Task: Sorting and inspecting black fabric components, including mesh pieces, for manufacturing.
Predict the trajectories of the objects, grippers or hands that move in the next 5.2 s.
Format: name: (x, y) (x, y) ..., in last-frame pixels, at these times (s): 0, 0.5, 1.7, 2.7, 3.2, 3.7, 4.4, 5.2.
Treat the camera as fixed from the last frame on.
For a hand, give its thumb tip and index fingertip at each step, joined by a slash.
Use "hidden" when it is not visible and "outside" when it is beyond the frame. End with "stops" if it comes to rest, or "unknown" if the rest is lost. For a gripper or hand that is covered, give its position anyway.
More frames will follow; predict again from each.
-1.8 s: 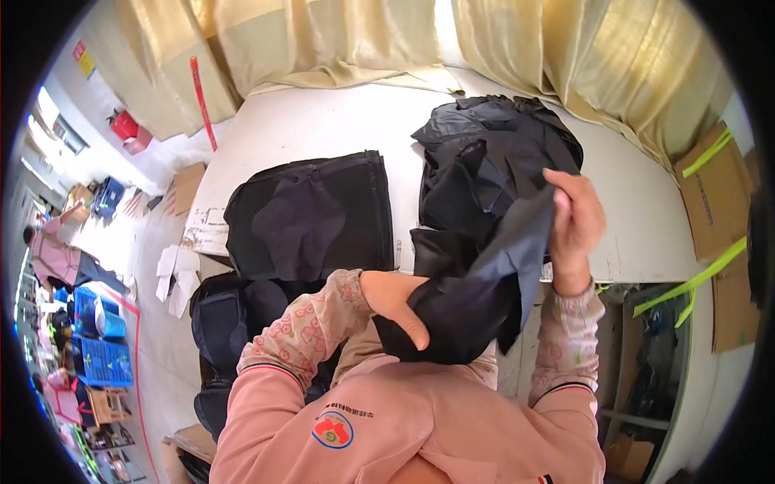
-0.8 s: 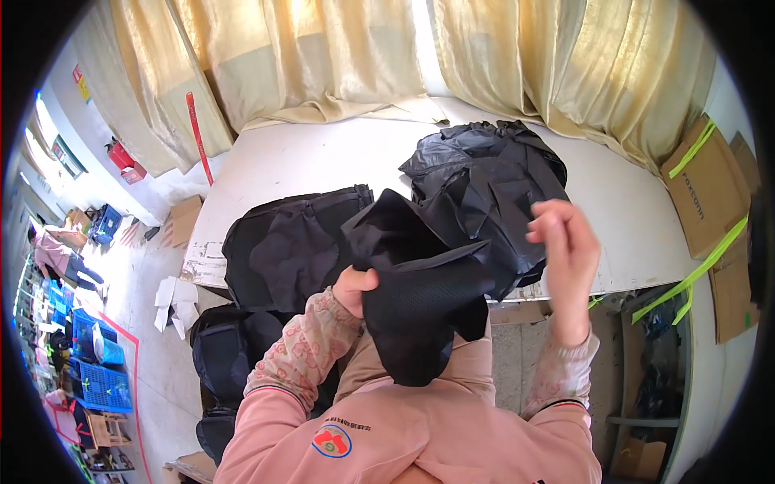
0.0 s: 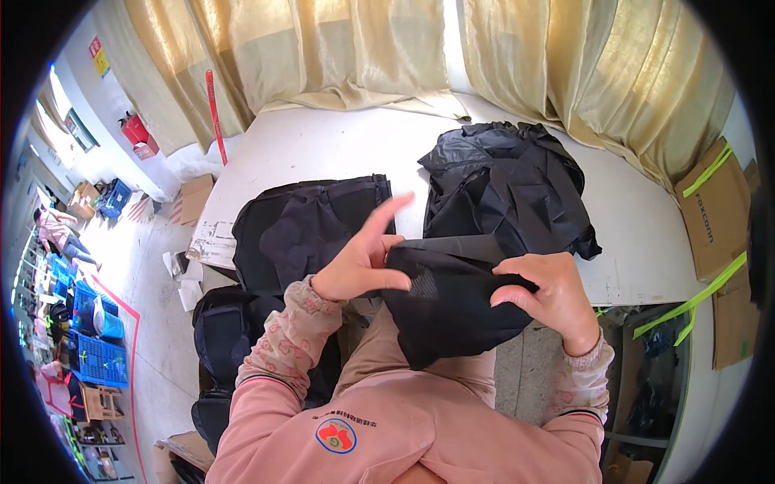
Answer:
black fabric and mesh panel: (454, 296) (483, 273) (427, 275) (307, 200) (317, 232) stops
left hand: (413, 278)/(429, 241) (373, 244)/(383, 248) (343, 236)/(372, 230) (212, 183)/(209, 180) (353, 279)/(347, 246) (354, 284)/(349, 249) unknown
right hand: (498, 291)/(507, 272) (559, 224)/(560, 221) (557, 222)/(558, 212) (405, 195)/(419, 159) (379, 245)/(392, 237) (389, 150)/(389, 155) (395, 142)/(397, 149) (443, 151)/(439, 169)

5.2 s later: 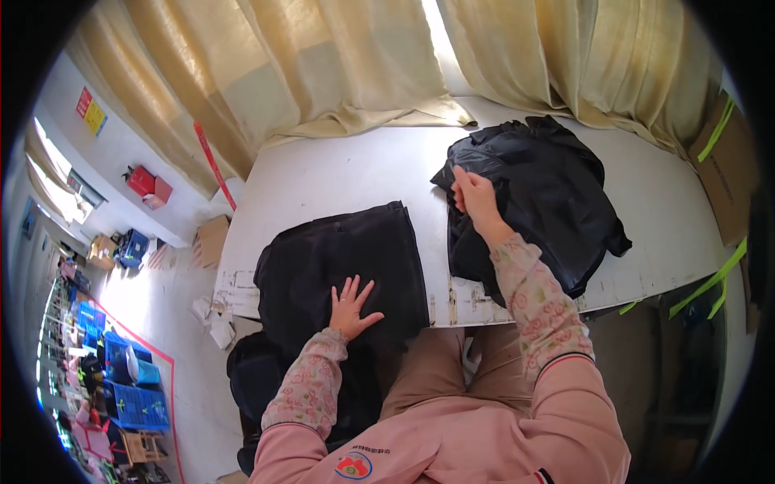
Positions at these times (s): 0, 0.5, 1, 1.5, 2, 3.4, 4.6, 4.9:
black fabric and mesh panel: (539, 220) (539, 220) (539, 220) (522, 254) (498, 330) (525, 361) (494, 372) (529, 299)
right hand: (454, 171)/(453, 191) (392, 218)/(404, 222) (399, 204)/(395, 198) (564, 240)/(568, 227) (532, 368)/(521, 355) (582, 271)/(583, 266) (525, 334)/(538, 317) (597, 241)/(593, 246)

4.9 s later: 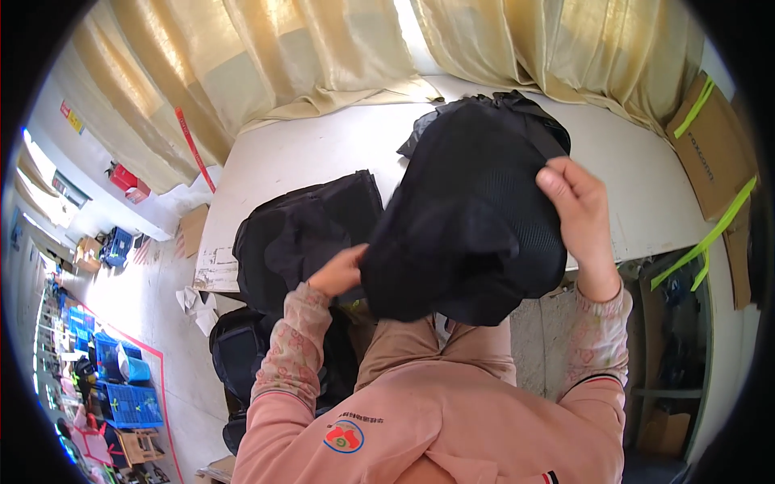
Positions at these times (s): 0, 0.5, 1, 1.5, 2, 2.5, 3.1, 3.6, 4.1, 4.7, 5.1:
black fabric and mesh panel: (466, 218) (460, 214) (444, 240) (441, 261) (484, 217) (435, 204) (424, 193) (311, 235) (300, 244) (314, 241) (314, 241)
black fabric and mesh panel: (490, 181) (490, 181) (490, 181) (490, 181) (490, 181) (490, 181) (490, 181) (490, 181) (490, 181) (505, 192) (591, 173)
left hand: (378, 272)/(385, 260) (437, 275)/(459, 271) (444, 272)/(448, 272) (384, 261)/(418, 249) (339, 229)/(328, 197) (390, 154)/(372, 135) (282, 107)/(272, 97) (355, 283)/(376, 286) (251, 267)/(237, 252) (360, 233)/(355, 214) (479, 245)/(463, 188)
right hand: (541, 176)/(540, 184) (562, 139)/(532, 124) (518, 186)/(515, 180) (482, 211)/(488, 204) (536, 180)/(535, 165) (551, 183)/(555, 170) (466, 151)/(460, 134) (216, 103)/(224, 88) (383, 241)/(389, 225) (529, 205)/(532, 211) (527, 139)/(524, 148)

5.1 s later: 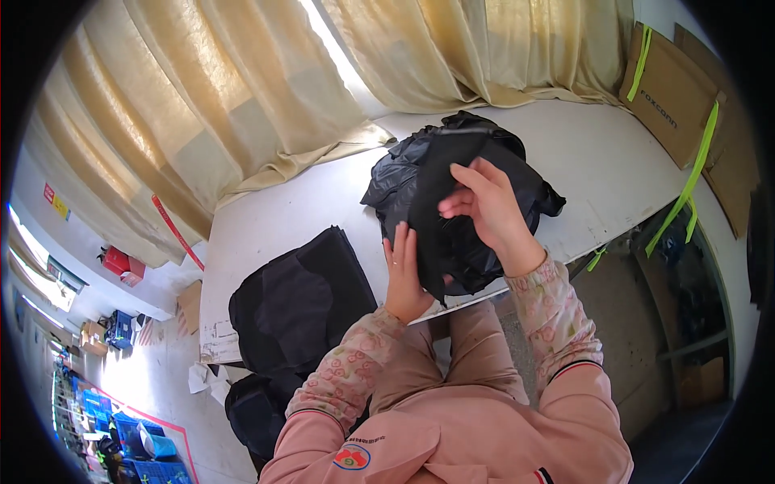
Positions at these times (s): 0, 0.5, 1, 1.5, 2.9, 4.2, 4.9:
black fabric and mesh panel: (454, 212) (279, 345) (316, 343) (246, 353) (352, 268) (407, 302) (316, 290)
left hand: (445, 276)/(414, 228) (395, 248)/(371, 208) (406, 276)/(408, 237) (409, 364)/(434, 323) (396, 346)/(396, 318) (315, 304)/(353, 297) (366, 297)/(386, 304)
right hand: (456, 167)/(457, 176) (436, 250)/(428, 229) (475, 220)/(467, 204) (428, 209)/(433, 195) (452, 193)/(463, 184) (484, 206)/(488, 197) (206, 226)/(238, 159)

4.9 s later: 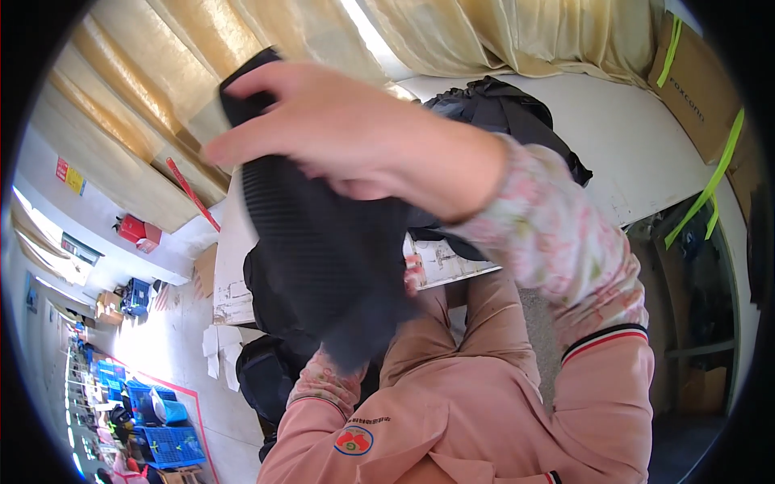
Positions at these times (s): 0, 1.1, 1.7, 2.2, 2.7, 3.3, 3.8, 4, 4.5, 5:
black fabric and mesh panel: (333, 242) (320, 259) (307, 265) stops
black fabric and mesh panel: hidden (469, 208) (464, 206) (427, 250) (463, 283) (457, 276) (455, 276) (468, 295) (458, 277) (458, 265)
left hand: (385, 254)/(405, 263) (318, 275)/(304, 252) (376, 289)/(362, 258) (386, 258)/(387, 247) (459, 344)/(466, 306) (401, 245)/(395, 216) (409, 246)/(410, 215) (418, 270)/(418, 234) (423, 235)/(432, 224) (398, 332)/(437, 284)
right hand: (216, 160)/(255, 101) (369, 252)/(381, 228) (496, 202)/(510, 188) (461, 318)/(458, 313) (438, 261)/(442, 245) (458, 289)/(439, 280) (459, 301)/(444, 298) (470, 269)/(454, 261) (480, 270)/(453, 264) (483, 159)/(466, 138)

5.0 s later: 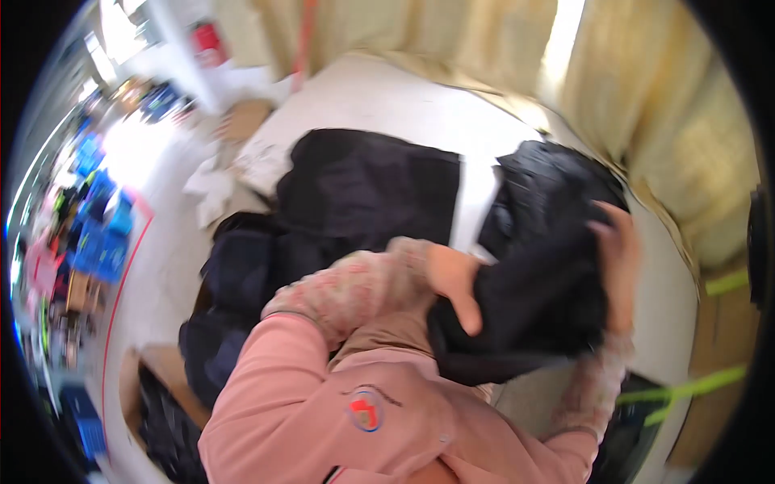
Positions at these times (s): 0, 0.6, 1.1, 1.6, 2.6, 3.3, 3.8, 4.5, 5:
black fabric and mesh panel: (527, 302) (516, 258) (526, 272) (556, 237) (484, 250) (536, 252) (424, 148) (379, 192) (393, 186)
black fabric and mesh panel: (593, 236) (593, 236) (593, 236) (593, 236) (593, 236) (593, 236) (593, 236) (593, 236) (595, 254)
left hand: (474, 331)/(522, 312) (522, 188)/(536, 204) (488, 211)/(502, 189) (466, 304)/(475, 274) (390, 202)/(430, 190) (447, 216)/(456, 221) (381, 214)/(402, 225) (297, 153)/(285, 140) (483, 245)/(482, 231)
right hand: (611, 249)/(615, 225) (569, 261)/(578, 238) (566, 269)/(583, 264) (650, 225)/(636, 222) (581, 263)/(588, 262) (640, 124)/(604, 96) (522, 22)/(516, 12) (561, 237)/(589, 227) (526, 296)/(525, 289)

